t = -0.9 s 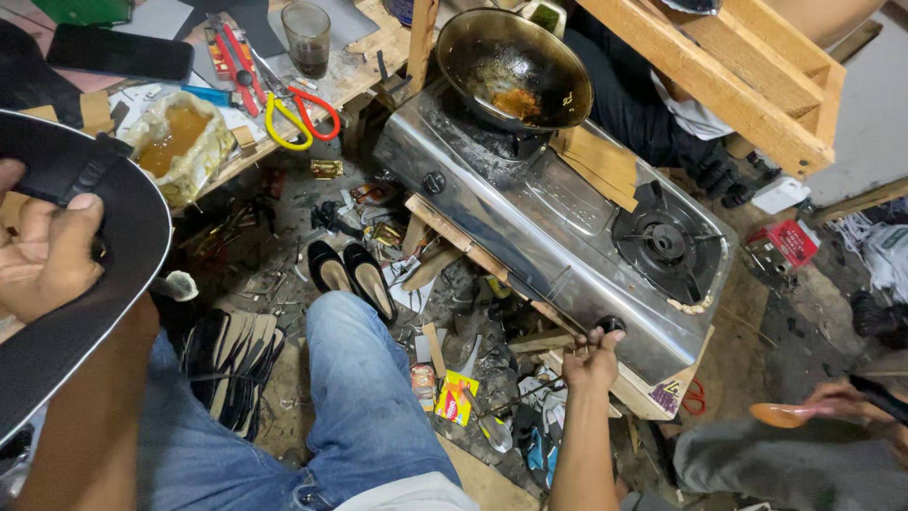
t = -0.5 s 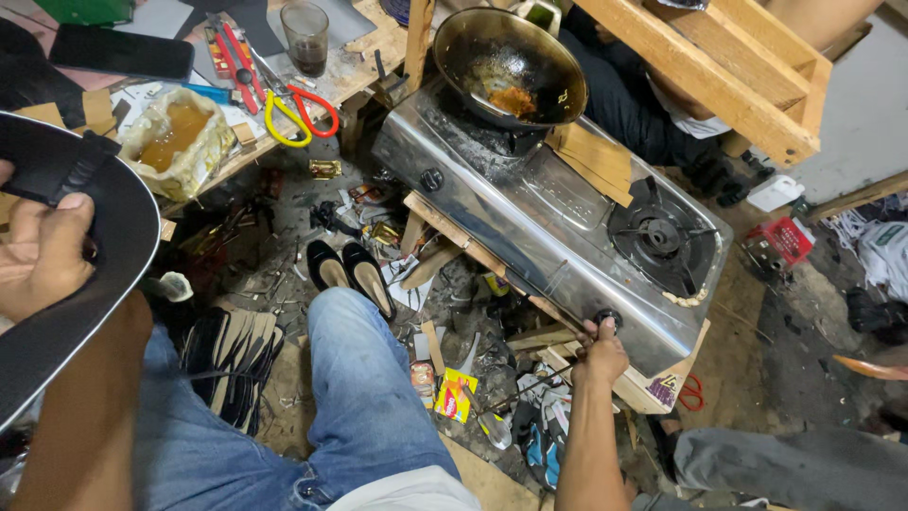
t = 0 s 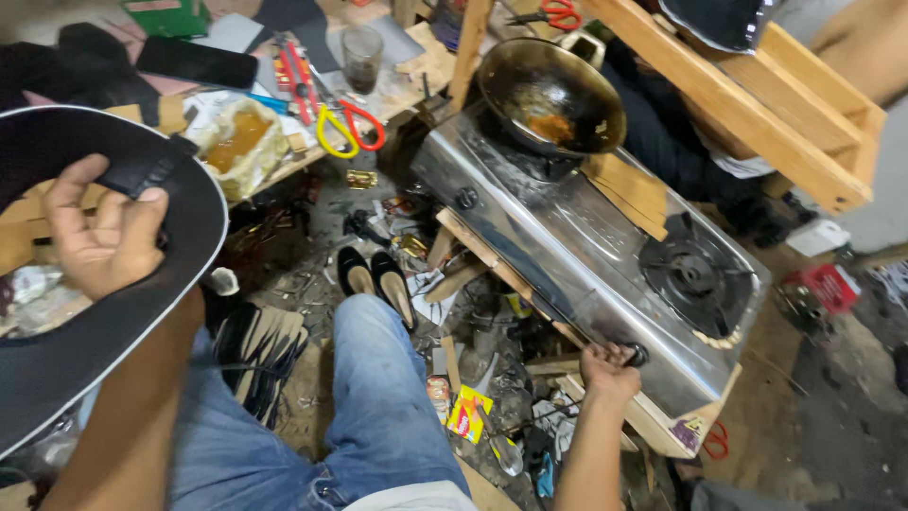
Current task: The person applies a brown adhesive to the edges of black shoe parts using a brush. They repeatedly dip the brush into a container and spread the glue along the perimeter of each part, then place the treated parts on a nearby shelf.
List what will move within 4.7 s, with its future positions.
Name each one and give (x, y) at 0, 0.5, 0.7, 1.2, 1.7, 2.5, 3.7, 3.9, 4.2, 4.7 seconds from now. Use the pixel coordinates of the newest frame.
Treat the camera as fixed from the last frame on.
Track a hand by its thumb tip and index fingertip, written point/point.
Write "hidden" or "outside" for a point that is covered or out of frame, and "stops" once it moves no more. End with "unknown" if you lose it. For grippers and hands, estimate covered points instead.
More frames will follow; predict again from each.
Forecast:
black shoe upper with white trim: (92, 319) outside outside outside outside (68, 312) (147, 176) (125, 167) (69, 160) outside
blue lighter: (270, 104) (270, 104) (270, 104) (270, 104) (257, 100) (649, 312) (544, 344) (474, 332) (429, 324) (375, 181)
left hand: (158, 197)/(97, 167) (108, 192)/(30, 158) (101, 193)/(25, 161) (83, 185)/outside (93, 210)/(22, 174) (174, 200)/(114, 169) (160, 204)/(152, 203) (148, 201)/(105, 170) (138, 203)/(72, 171) (149, 197)/(91, 169)
right hand: (639, 350)/(636, 347) (646, 337)/(622, 337) (643, 342)/(625, 347) (576, 299)/(592, 301) (289, 108)/(286, 89) (657, 300)/(657, 288) (554, 344)/(550, 335) (474, 328)/(472, 317) (437, 306)/(433, 302) (401, 192)/(404, 187)

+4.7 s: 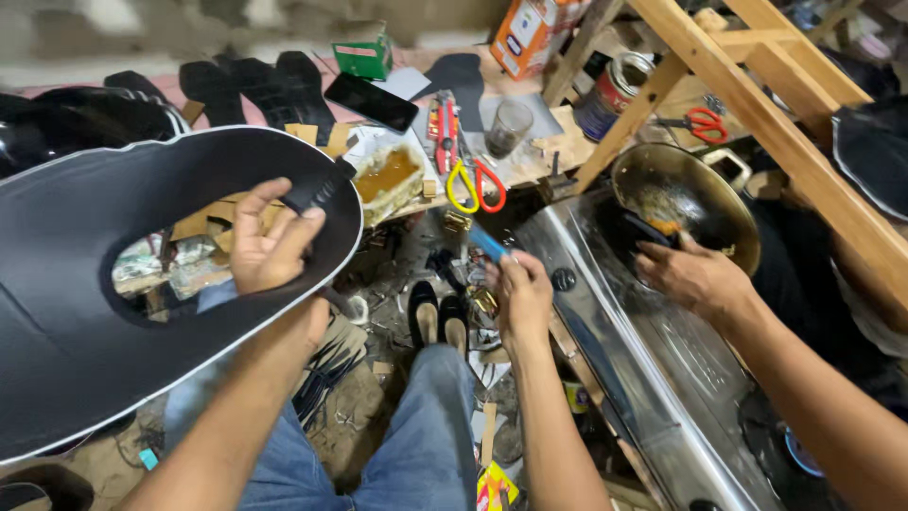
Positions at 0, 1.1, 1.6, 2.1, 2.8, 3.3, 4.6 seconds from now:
black shoe upper with white trim: (135, 312) (222, 307) (288, 298) (272, 263) (252, 178) (271, 312) (312, 279)
blue lighter: (490, 244) (397, 139) stops
glue brush with dark handle: (342, 304) hidden (451, 149) (414, 133) (438, 162) (400, 209) (359, 230)
left hand: (316, 218)/(283, 185) (333, 224)/(306, 201) (263, 257)/(239, 214) (268, 277)/(256, 216) (282, 258)/(283, 214) (292, 229)/(274, 183) (298, 226)/(288, 183)
right hand: (508, 260)/(511, 255) (355, 318)/(338, 291) (430, 157)/(428, 155) (403, 163)/(416, 160) (421, 173)/(430, 167) (382, 219)/(380, 199) (367, 229)/(345, 204)

